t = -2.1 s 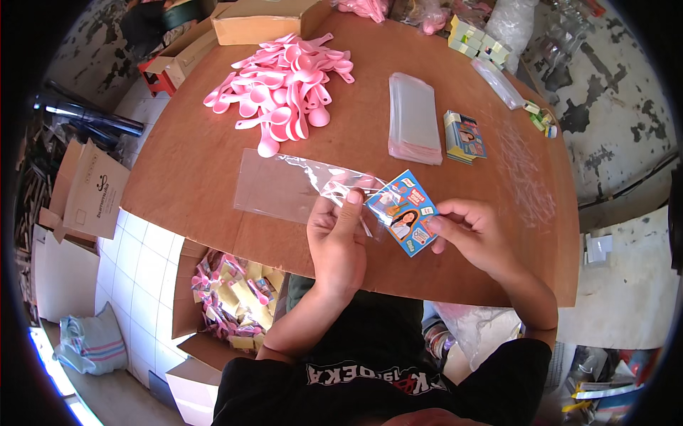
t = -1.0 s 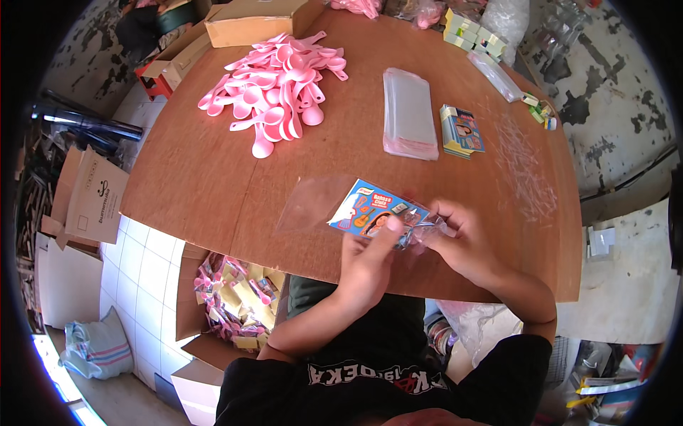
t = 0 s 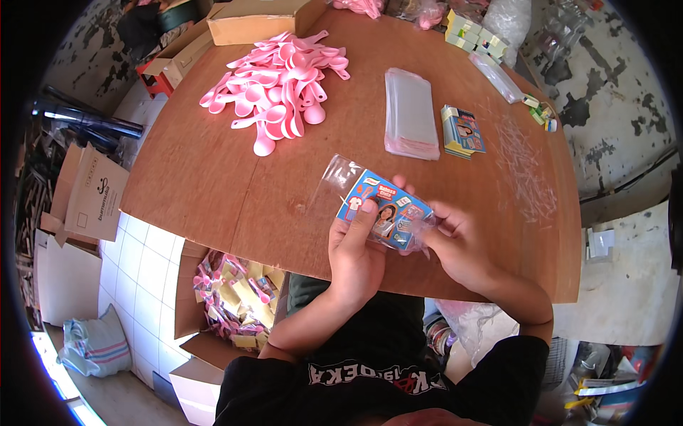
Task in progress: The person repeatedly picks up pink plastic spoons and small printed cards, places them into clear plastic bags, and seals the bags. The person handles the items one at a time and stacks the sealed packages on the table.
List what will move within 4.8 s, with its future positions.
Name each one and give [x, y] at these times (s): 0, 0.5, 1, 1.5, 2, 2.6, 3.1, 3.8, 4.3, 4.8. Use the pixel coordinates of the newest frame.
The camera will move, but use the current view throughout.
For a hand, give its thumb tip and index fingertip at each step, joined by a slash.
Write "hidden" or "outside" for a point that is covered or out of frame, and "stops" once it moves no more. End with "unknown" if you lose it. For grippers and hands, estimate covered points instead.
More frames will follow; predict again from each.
clear plastic bag: [374, 208] [375, 221] [344, 232] [284, 226] [276, 227] [276, 231] [319, 229] [293, 202] [298, 207] [320, 210]
blue printed card: [384, 211] [364, 215] [330, 218] [245, 212] [239, 214] [237, 219] [281, 213] [250, 197] [258, 203] [285, 200]
pink plastic spoon: [260, 117] [260, 117] [260, 117] [260, 117] [257, 117] [339, 76] [422, 117] [395, 136] [382, 221] [364, 220]
left hand: [369, 203]/[382, 180] [372, 214]/[372, 174] [322, 203]/[328, 168] [230, 200]/[236, 175] [219, 203]/[229, 177] [217, 209]/[226, 183] [262, 195]/[274, 171] [232, 181]/[235, 158] [239, 192]/[240, 166] [272, 189]/[267, 158]
right hand: [414, 222]/[407, 221] [402, 236]/[400, 234] [388, 261]/[382, 258] [339, 109]/[331, 104] [287, 111]/[282, 102] [363, 89]/[362, 54] [434, 89]/[429, 82] [404, 155]/[409, 156] [411, 229]/[400, 226] [402, 227]/[381, 200]

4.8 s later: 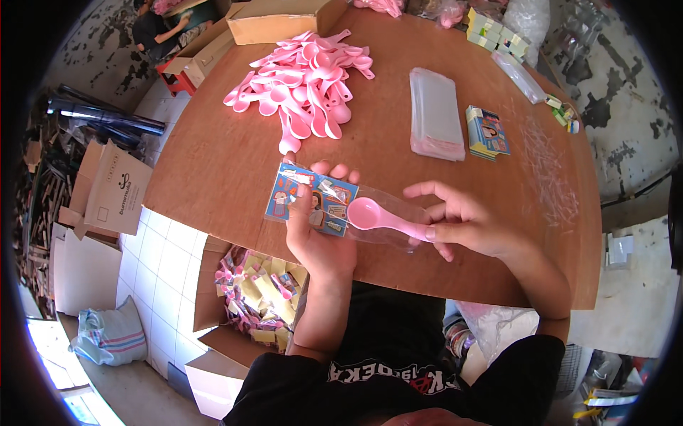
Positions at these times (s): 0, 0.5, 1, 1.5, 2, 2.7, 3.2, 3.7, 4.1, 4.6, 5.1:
clear plastic bag: [347, 210] [421, 162] [465, 146] [429, 171] [428, 183] [427, 180] [430, 203] [433, 236] [447, 248] [470, 248] [455, 207]
blue printed card: [312, 199] [390, 141] [455, 139] [425, 141] [421, 157] [424, 199] [425, 232] [414, 277] [427, 281] [444, 285] [443, 231]
pink plastic spoon: [390, 220] [447, 172] [468, 157] [430, 185] [431, 203] [430, 188] [404, 189] hidden hidden hidden [441, 195]
left hand: [299, 188]/[294, 157] [327, 180]/[342, 152] [358, 201]/[343, 155] [433, 218]/[384, 158] [438, 228]/[444, 194] [404, 200]/[374, 169] [418, 190]/[417, 172] [424, 199]/[433, 199] [432, 221]/[441, 207] [443, 225]/[463, 210] [429, 185]/[436, 167]
right hand: [427, 228]/[407, 201] [498, 168]/[485, 167] [497, 113]/[493, 115] [453, 164]/[453, 163] [454, 180]/[453, 179] [445, 163]/[443, 166] [453, 158]/[456, 155] [460, 195]/[460, 184] [463, 208]/[465, 199] [495, 204]/[496, 199] [556, 153]/[556, 141]

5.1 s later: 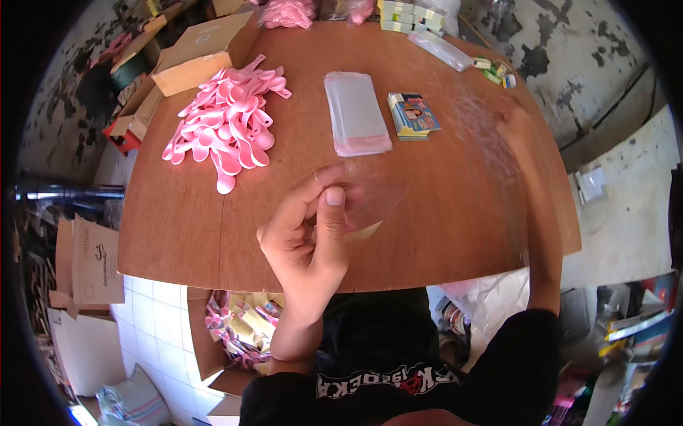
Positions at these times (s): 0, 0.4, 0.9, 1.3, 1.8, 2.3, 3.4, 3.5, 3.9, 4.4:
clear plastic bag: [368, 202] [361, 192] [344, 187] [350, 210] [351, 229] [353, 235] hidden hidden hidden hidden
blue printed card: [363, 230] [366, 217] [352, 218] [353, 233] [350, 248] [354, 254] hidden hidden hidden hidden
pink plastic spoon: [354, 195] [343, 191] [331, 187] [332, 196] [331, 206] [335, 213] hidden hidden hidden hidden
clear plastic bag: hidden hidden hidden hidden hidden hidden [357, 113] [353, 117] [345, 226] [335, 215]
left hand: [334, 191]/[339, 170] [348, 188]/[334, 155] [338, 197]/[327, 168] [317, 193]/[321, 176] [307, 202]/[319, 192] [309, 212]/[319, 205] [307, 337]/[320, 319] [319, 301]/[317, 262] [353, 248]/[354, 232] [324, 212]/[315, 189]
right hand: [489, 111]/[486, 99] [375, 194]/[371, 177] [365, 177]/[354, 167] [373, 180]/[360, 166] [384, 193]/[371, 197] [389, 213]/[378, 212] [375, 123]/[378, 123] [375, 128]/[378, 128] [388, 219]/[386, 209] [437, 129]/[431, 118]

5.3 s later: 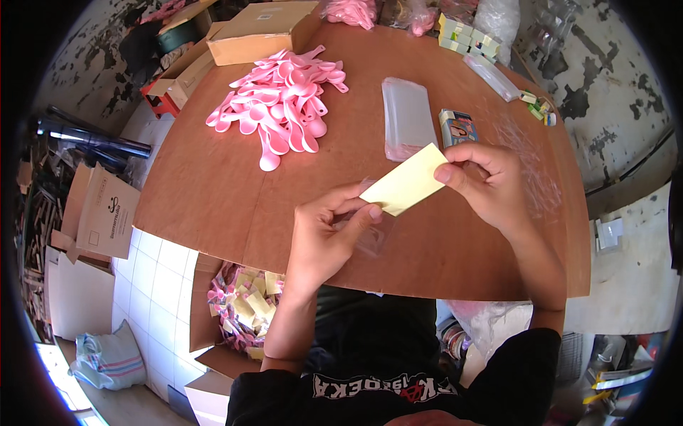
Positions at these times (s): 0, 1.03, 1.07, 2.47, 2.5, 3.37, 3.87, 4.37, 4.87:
clear plastic bag: [368, 224] [441, 167] [438, 165] [273, 230] [275, 229] [309, 223] [305, 218] [309, 215] [345, 220]
blue printed card: [406, 180] [397, 153] [382, 146] [234, 220] [236, 219] [269, 211] [267, 208] [269, 206] [301, 202]
pink plastic spoon: hidden hidden hidden [364, 66] [377, 72] [403, 119] [401, 113] [391, 241] [373, 226]
left hand: [374, 210]/[374, 185] [393, 234]/[381, 202] [388, 246]/[382, 200] [233, 211]/[240, 187] [234, 210]/[241, 187] [263, 202]/[272, 175] [256, 196]/[270, 172] [261, 196]/[275, 168] [318, 199]/[320, 169]
right hand: [438, 172]/[437, 162] [427, 201]/[415, 182] [429, 200]/[415, 177] [367, 53]/[371, 53] [375, 52]/[379, 51] [413, 125]/[421, 126] [404, 123]/[410, 123] [416, 254]/[397, 248] [401, 245]/[384, 207]

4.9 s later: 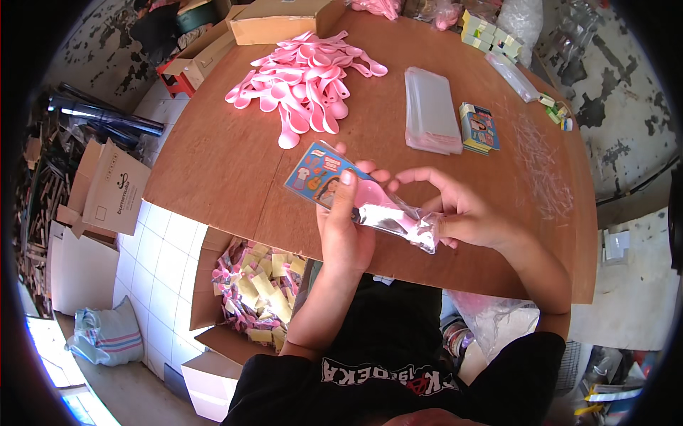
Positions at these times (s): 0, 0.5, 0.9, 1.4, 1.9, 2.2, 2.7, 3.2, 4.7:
clear plastic bag: [365, 199] [437, 128] [458, 113] [433, 204] [444, 227] [457, 235] [445, 214] [437, 180] [399, 213]
blue printed card: [323, 177] [411, 122] [413, 166] [412, 255] [420, 252] [423, 250] [430, 247] [440, 207] [396, 232]
pink plastic spoon: [393, 208] [453, 132] [457, 115] [426, 222] [428, 221] [430, 221] [433, 220] [439, 187] [405, 189]
left hand: [341, 174]/[343, 147] [344, 176]/[348, 151] [393, 187]/[372, 141] [420, 183]/[423, 176] [433, 207]/[438, 194] [440, 219]/[448, 206] [424, 194]/[427, 176] [434, 189]/[428, 156] [365, 184]/[376, 176]
right hand: [419, 228]/[404, 190] [478, 116]/[474, 119] [485, 98]/[482, 101] [456, 176]/[460, 167] [464, 197]/[463, 187] [480, 199]/[484, 195] [564, 174]/[565, 159] [445, 201]/[445, 182] [438, 190]/[423, 187]

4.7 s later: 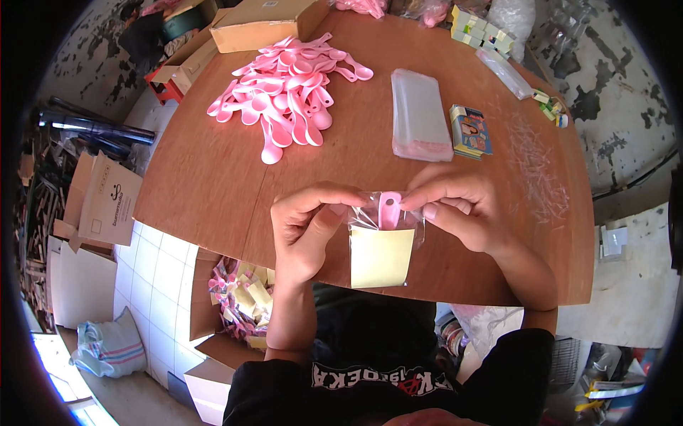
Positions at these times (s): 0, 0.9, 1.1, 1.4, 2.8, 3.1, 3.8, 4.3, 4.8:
clear plastic bag: hidden [419, 117] [421, 116] [396, 130] [319, 191] [308, 195] [320, 193] [338, 191] [367, 199]
blue printed card: [472, 130] [472, 130] [472, 130] [472, 130] [408, 196] [399, 202] [405, 206] [389, 216] [396, 207]
left hand: [348, 207]/[358, 199] [284, 316]/[286, 297] [311, 336]/[324, 322] [379, 228]/[377, 181] [342, 190]/[328, 166] [332, 191]/[322, 167] [345, 191]/[339, 168] [368, 198]/[361, 170] [419, 221]/[420, 197]
right hand: [426, 209]/[408, 208] [429, 137]/[432, 132] [429, 133]/[431, 132] [420, 163]/[423, 158] [439, 235]/[431, 213] [434, 238]/[426, 218] [434, 242]/[430, 226] [425, 249]/[418, 235] [435, 223]/[446, 185]

